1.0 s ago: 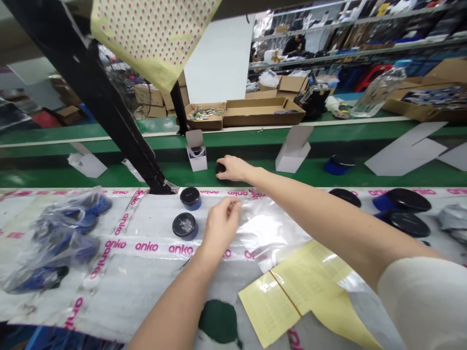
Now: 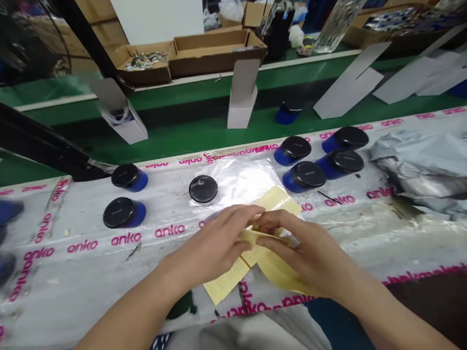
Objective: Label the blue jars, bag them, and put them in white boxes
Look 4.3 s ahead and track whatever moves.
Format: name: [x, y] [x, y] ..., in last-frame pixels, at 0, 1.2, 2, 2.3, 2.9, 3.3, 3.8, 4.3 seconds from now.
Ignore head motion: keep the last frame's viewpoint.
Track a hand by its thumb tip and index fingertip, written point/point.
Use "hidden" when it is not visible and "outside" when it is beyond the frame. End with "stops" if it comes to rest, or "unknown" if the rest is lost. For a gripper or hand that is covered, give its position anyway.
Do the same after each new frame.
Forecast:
blue jar with black lid: [203, 190] [204, 191] [213, 197] [214, 197] stops
left hand: [248, 243]/[266, 213] [214, 207]/[203, 170] [218, 205]/[213, 176] [218, 205]/[215, 180] [221, 206]/[214, 182] [221, 206]/[214, 183] [216, 213]/[217, 182] [213, 198]/[212, 180]
right hand: [261, 233]/[257, 230] [234, 204]/[234, 180] [233, 211]/[223, 207] [233, 207]/[217, 206] [233, 203]/[216, 205] [235, 202]/[217, 206] [237, 200]/[230, 217] [240, 201]/[230, 194]

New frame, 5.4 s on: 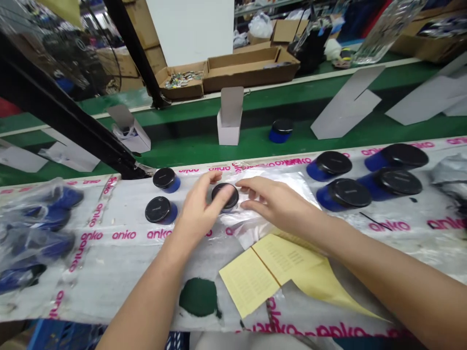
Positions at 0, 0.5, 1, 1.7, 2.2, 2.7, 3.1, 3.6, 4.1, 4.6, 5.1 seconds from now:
clear plastic bag: hidden [253, 204] [261, 211] [248, 233] [297, 257] [237, 220] [243, 213] [258, 316] [231, 224] [219, 192] [224, 203]
left hand: [230, 192]/[225, 177] [232, 203]/[226, 173] [260, 206]/[257, 191] [258, 213]/[233, 224] [257, 217]/[239, 236] [212, 222]/[208, 240] [215, 222]/[219, 207] [223, 228]/[217, 225] [212, 205]/[209, 208] [206, 184]/[205, 188] [214, 201]/[217, 188]
right hand: [241, 203]/[230, 186] [262, 204]/[270, 213] [266, 197]/[276, 203] [258, 218]/[247, 221] [277, 202]/[285, 210] [238, 218]/[244, 218] [247, 207]/[251, 207] [256, 244]/[242, 219] [242, 210]/[232, 211] [234, 185]/[229, 186] unknown

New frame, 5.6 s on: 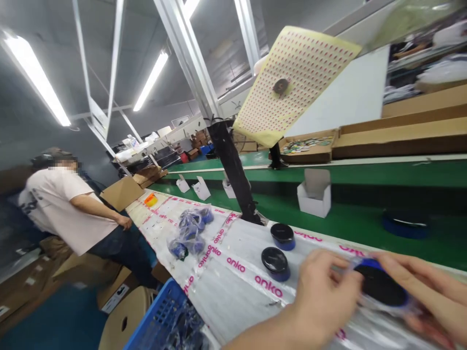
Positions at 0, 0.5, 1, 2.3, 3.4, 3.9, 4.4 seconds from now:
blue jar with black lid: [379, 284] [355, 268] [345, 258] [291, 182] [260, 185] stops
clear plastic bag: [378, 288] [357, 273] [345, 262] [290, 182] [261, 185] stops
left hand: [360, 274]/[347, 264] [330, 249]/[335, 258] [324, 238]/[326, 245] [378, 292]/[389, 295] outside outside outside

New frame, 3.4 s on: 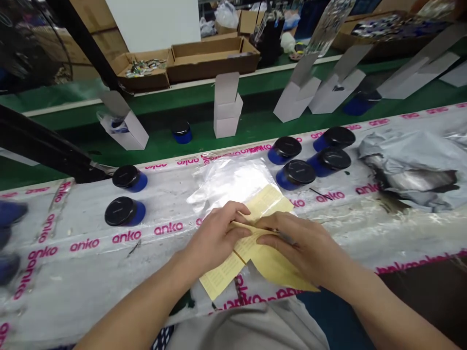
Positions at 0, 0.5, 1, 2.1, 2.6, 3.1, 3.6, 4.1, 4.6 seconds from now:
blue jar with black lid: [182, 131] [182, 131] [182, 131] [182, 131] [182, 131] [182, 131] [162, 130] [216, 188] [210, 195]
yellow label sheet: [271, 253] [265, 255] [261, 258] [264, 259] [266, 259] [256, 247] stops
left hand: [246, 227]/[250, 216] [245, 221]/[247, 215] [245, 224]/[250, 222] [258, 243]/[259, 214] [253, 235]/[254, 215] [188, 154]/[165, 133] [172, 130]/[148, 119] [213, 205]/[199, 158] [223, 216]/[209, 171]
right hand: [262, 233]/[252, 228] [266, 234]/[249, 235] [258, 233]/[253, 241] [256, 233]/[258, 236] [258, 230]/[260, 233] unknown

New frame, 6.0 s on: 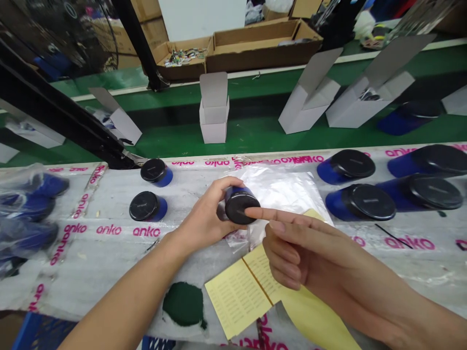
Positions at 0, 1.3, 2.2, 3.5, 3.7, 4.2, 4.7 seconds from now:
blue jar with black lid: [241, 205] [240, 208] [216, 178] stops
clear plastic bag: hidden hidden [246, 209] [252, 232] [249, 231] [238, 221] [221, 180]
left hand: [249, 226]/[242, 184] [250, 224]/[248, 193] [239, 218]/[238, 192] [239, 209]/[242, 204] [237, 206]/[232, 210] [223, 191]/[216, 189] [203, 173]/[204, 175]
right hand: [265, 217]/[249, 213] [251, 202]/[256, 189] [261, 215]/[266, 231] [230, 202]/[237, 189] [234, 197]/[235, 194] [239, 184]/[251, 192] [231, 165]/[229, 168]

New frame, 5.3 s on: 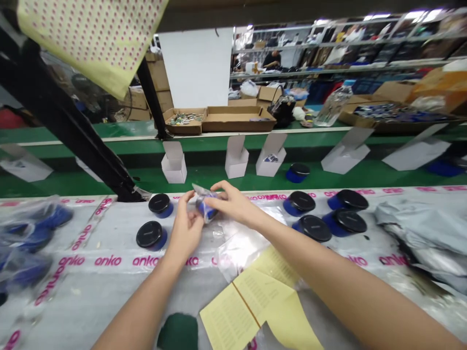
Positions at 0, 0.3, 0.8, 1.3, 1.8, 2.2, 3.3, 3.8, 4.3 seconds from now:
blue jar with black lid: [207, 207] [204, 208] [182, 196] [171, 188] [175, 184] [183, 202] [132, 151] [142, 170] [140, 169]
blue jar with black lid: [161, 205] [161, 205] [161, 205] [161, 205] [161, 205] [161, 205] [161, 205] [163, 205] [204, 219]
clear plastic bag: [205, 203] [204, 207] [181, 197] [169, 189] [173, 185] [182, 203] [131, 150] [140, 170] [139, 169]
left hand: [201, 214]/[198, 193] [205, 210]/[201, 203] [183, 207]/[184, 198] [192, 223]/[198, 216] [205, 231]/[215, 225] [205, 219]/[181, 191] [159, 199]/[148, 187] [170, 209]/[164, 195] [207, 227]/[203, 203]
right hand: [203, 203]/[208, 194] [203, 196]/[209, 204] [195, 201]/[190, 195] [184, 194]/[189, 191] [187, 195]/[180, 183] [190, 213]/[189, 194] [147, 160]/[141, 141] [148, 182]/[146, 171] [206, 208]/[205, 210]

